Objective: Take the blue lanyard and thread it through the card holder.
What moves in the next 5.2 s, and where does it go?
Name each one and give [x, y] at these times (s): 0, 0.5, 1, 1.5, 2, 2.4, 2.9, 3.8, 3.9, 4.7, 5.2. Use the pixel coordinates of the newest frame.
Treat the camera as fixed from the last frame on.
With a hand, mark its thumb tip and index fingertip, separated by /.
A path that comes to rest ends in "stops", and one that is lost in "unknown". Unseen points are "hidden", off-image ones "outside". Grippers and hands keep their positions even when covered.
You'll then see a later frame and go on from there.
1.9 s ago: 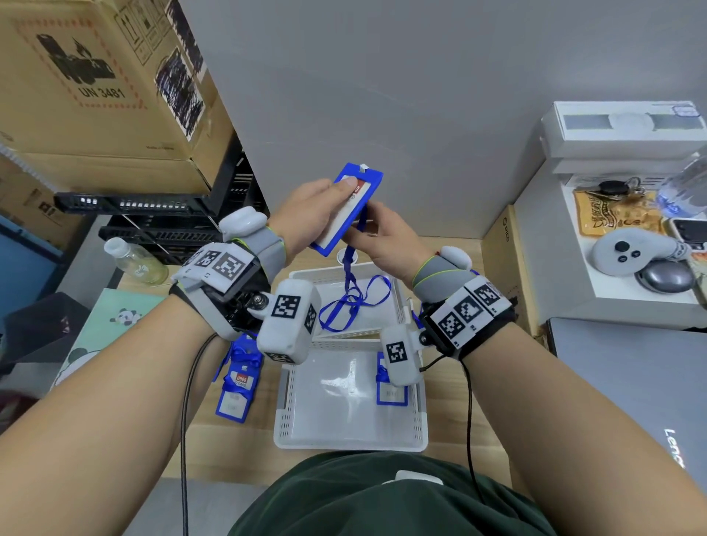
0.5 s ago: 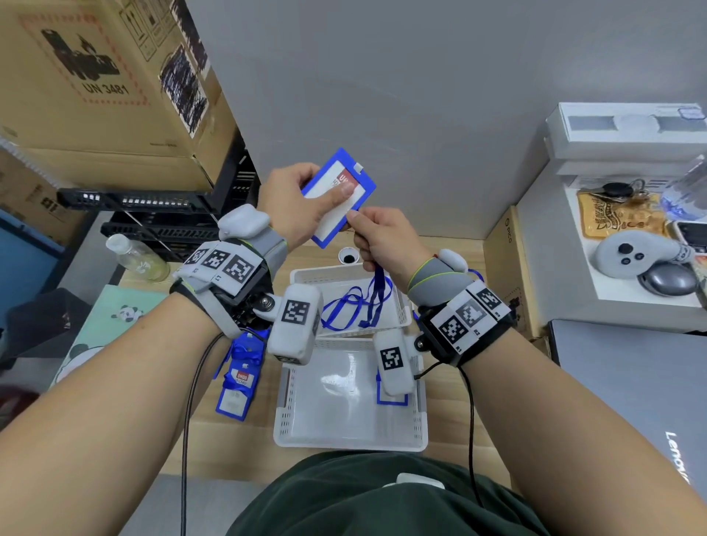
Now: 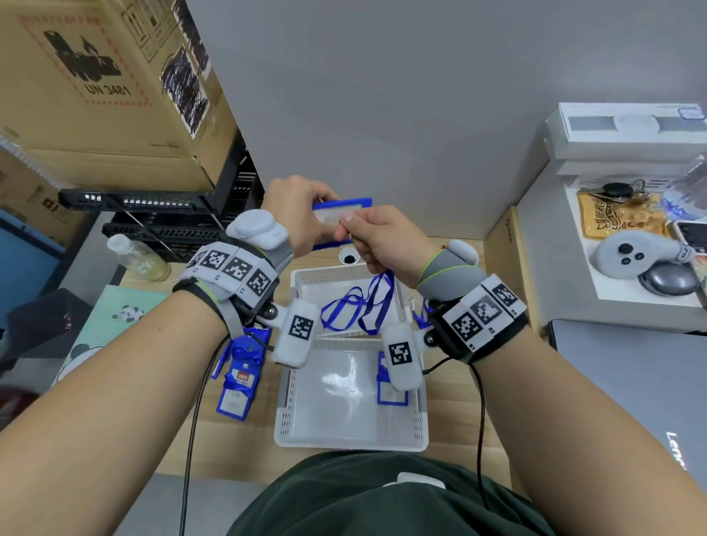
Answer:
blue card holder: [339, 218] [357, 257] [374, 239] [362, 218] [346, 203] [330, 224] [353, 260] [329, 197] [325, 205] [349, 229] [353, 223]
blue lanyard: [382, 285] [360, 240] [371, 238] [355, 230] [347, 217] [330, 224] [357, 247] [332, 206] [328, 212] [354, 212] [355, 212]
left hand: [347, 224]/[339, 209] [365, 275]/[341, 224] [387, 251]/[383, 232] [375, 216]/[364, 217] [358, 193]/[347, 197] [333, 233]/[323, 223] [367, 280]/[346, 223] [341, 190]/[328, 180] [336, 199]/[322, 184] [362, 241]/[365, 223] [352, 215]/[360, 211]
right hand: [345, 214]/[340, 239] [363, 224]/[368, 226] [390, 237]/[384, 239] [351, 263]/[341, 239] [347, 239]/[337, 250] [344, 224]/[349, 247] [358, 223]/[370, 221] [354, 240]/[359, 262] [349, 232]/[354, 254] [351, 216]/[359, 226] [357, 219]/[368, 221]

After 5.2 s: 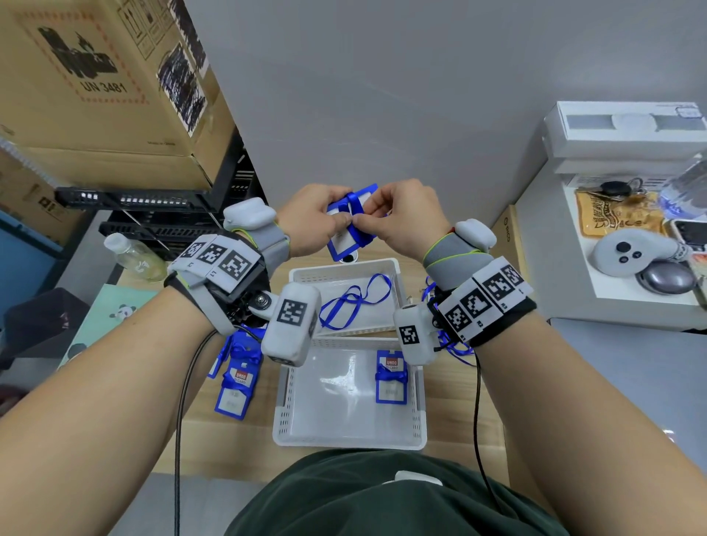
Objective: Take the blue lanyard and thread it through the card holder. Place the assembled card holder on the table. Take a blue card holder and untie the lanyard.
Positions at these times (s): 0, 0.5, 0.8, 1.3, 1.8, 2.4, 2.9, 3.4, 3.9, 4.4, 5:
blue card holder: [351, 221] [345, 224] [345, 235] [345, 244] [327, 256] [224, 291] [185, 355] [193, 371] [198, 375] [202, 380] [202, 380]
blue lanyard: [353, 210] [349, 217] [349, 233] [350, 242] [334, 254] [228, 291] [188, 351] [195, 367] [198, 372] [200, 378] [200, 378]
blue card holder: [391, 377] [391, 377] [391, 377] [391, 377] [391, 377] [391, 377] [391, 377] [391, 377] [391, 377] [391, 377] [376, 381]
blue lanyard: [391, 375] [391, 375] [391, 375] [391, 375] [391, 375] [391, 375] [391, 375] [391, 375] [391, 375] [391, 375] [376, 370]
left hand: [351, 214]/[359, 209] [353, 218]/[361, 203] [349, 235]/[355, 208] [348, 240]/[348, 220] [328, 248]/[340, 237] [219, 301]/[231, 274] [183, 365]/[191, 335] [194, 375]/[194, 360] [253, 332]/[251, 325] [342, 348]/[342, 342] [353, 357]/[351, 336]
right hand: [355, 218]/[366, 219] [351, 223]/[357, 227] [362, 227]/[355, 216] [361, 217]/[360, 217] [342, 227]/[343, 229] [266, 275]/[264, 284] [217, 335]/[217, 342] [223, 351]/[219, 356] [267, 318]/[268, 320] [379, 343]/[381, 349] [386, 374]/[384, 351]

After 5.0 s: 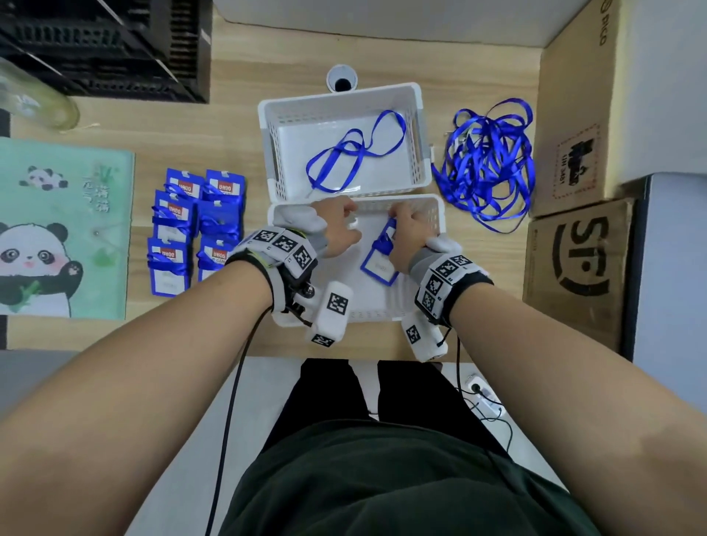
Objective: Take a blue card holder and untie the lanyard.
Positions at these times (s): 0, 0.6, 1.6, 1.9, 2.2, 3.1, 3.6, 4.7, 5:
blue card holder: [386, 256] [362, 224] outside outside outside outside outside outside outside
blue lanyard: [384, 243] [367, 219] outside outside outside outside [421, 40] [462, 87] [449, 90]
left hand: [358, 231]/[354, 204] [363, 203]/[357, 199] outside outside outside outside outside outside outside
right hand: [398, 249]/[395, 221] [373, 199]/[376, 192] outside outside outside outside outside/[466, 68] outside outside

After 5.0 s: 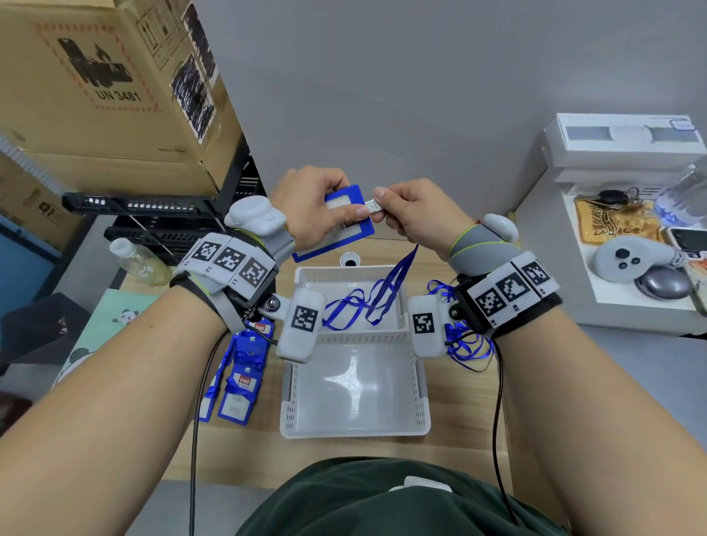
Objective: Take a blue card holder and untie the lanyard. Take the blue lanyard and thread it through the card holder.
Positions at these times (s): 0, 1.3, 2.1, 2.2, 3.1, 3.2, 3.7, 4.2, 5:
blue card holder: [335, 223] [370, 269] [319, 284] [312, 289] [287, 322] [288, 324] [298, 307] [337, 249] [333, 251]
blue lanyard: [395, 276] [449, 296] hidden hidden hidden hidden hidden hidden hidden
blue lanyard: [348, 306] [348, 306] [359, 277] [351, 281] [350, 286] [349, 288] [331, 285] [355, 272] [416, 287]
left hand: [372, 206]/[346, 207] [395, 252]/[374, 263] [328, 254]/[321, 273] [323, 265]/[312, 281] [297, 290]/[285, 310] [297, 292]/[286, 311] [300, 277]/[311, 288] [352, 202]/[347, 226] [354, 199]/[353, 215]
right hand: [377, 187]/[375, 221] [460, 261]/[462, 261] [387, 267]/[385, 273] [371, 274]/[371, 282] [324, 327]/[319, 317] [320, 332]/[317, 327] [314, 286]/[319, 285] [354, 221]/[359, 221] [367, 216]/[379, 229]

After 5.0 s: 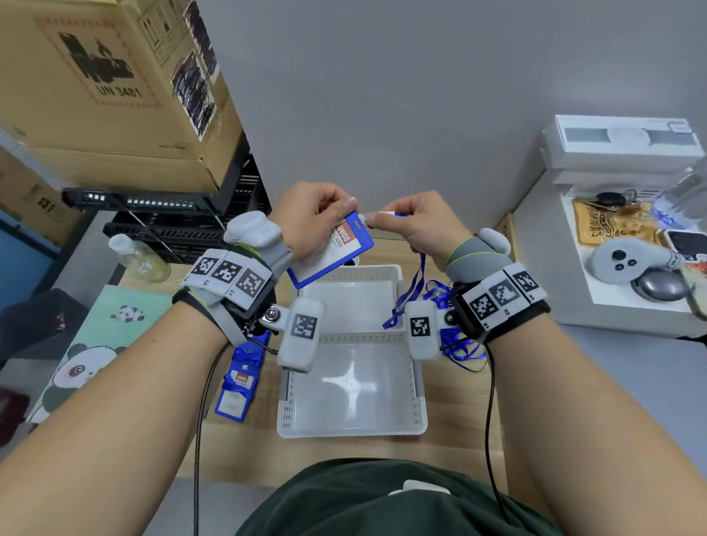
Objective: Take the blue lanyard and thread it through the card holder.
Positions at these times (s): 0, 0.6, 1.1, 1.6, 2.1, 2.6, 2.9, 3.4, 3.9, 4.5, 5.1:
blue card holder: [331, 249] [327, 246] [319, 245] [329, 239] [327, 232] [340, 204] [337, 194] [344, 193] [343, 240] [354, 267] [355, 190]
blue lanyard: [412, 284] [398, 294] [376, 292] [378, 272] [370, 264] [367, 262] [349, 257] [385, 279] [368, 274] [358, 237] [349, 197]
left hand: [352, 197]/[351, 213] [354, 199]/[353, 214] [348, 198]/[342, 209] [341, 198]/[329, 227] [339, 192]/[328, 220] [336, 177]/[347, 194] [328, 174]/[330, 179] [339, 189]/[328, 179] [336, 244]/[342, 224] [354, 268]/[349, 254] [357, 193]/[341, 188]
right hand: [365, 215]/[377, 227] [358, 223]/[366, 239] [346, 223]/[354, 235] [363, 211]/[362, 226] [362, 210]/[364, 224] [359, 206]/[348, 222] [350, 221]/[340, 229] [347, 211]/[340, 243] [348, 217]/[357, 229] [362, 211]/[379, 220] [365, 225]/[370, 247]

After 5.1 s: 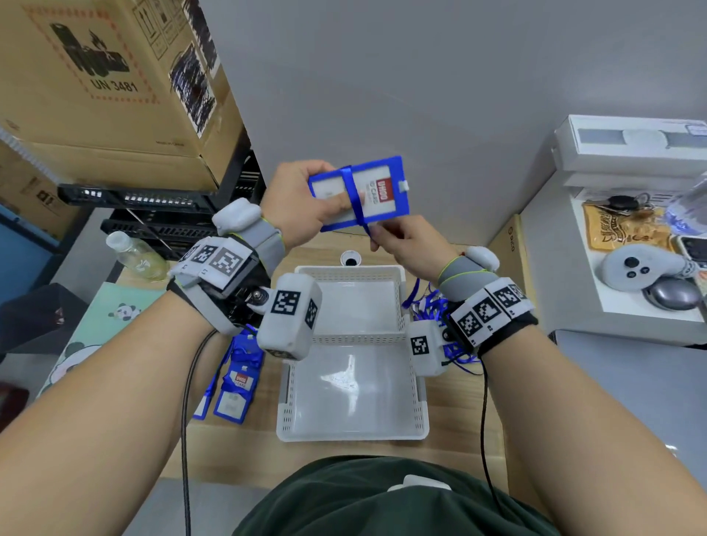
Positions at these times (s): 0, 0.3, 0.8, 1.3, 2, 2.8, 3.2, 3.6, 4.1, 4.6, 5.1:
blue card holder: [360, 193] [330, 200] [363, 246] [331, 178] [357, 200] [343, 206] [337, 215] [349, 219] [349, 231] [352, 226] [328, 328]
blue lanyard: [356, 207] [329, 208] [361, 237] [330, 189] [363, 194] [353, 197] [346, 214] [354, 218] [356, 228] [352, 225] [327, 326]
left hand: [361, 196]/[345, 191] [327, 203]/[310, 191] [358, 250]/[350, 235] [337, 186]/[313, 184] [357, 223]/[356, 202] [349, 203]/[342, 201] [350, 219]/[335, 210] [352, 215]/[342, 205] [354, 232]/[344, 230] [338, 240]/[342, 236] [296, 344]/[300, 328]
right hand: [369, 228]/[374, 251] [348, 221]/[352, 246] [373, 189]/[378, 210] [342, 225]/[342, 242] [356, 203]/[359, 226] [349, 208]/[355, 213] [361, 211]/[348, 207] [364, 207]/[365, 208] [371, 207]/[372, 210] [370, 202]/[385, 196] [343, 323]/[348, 327]

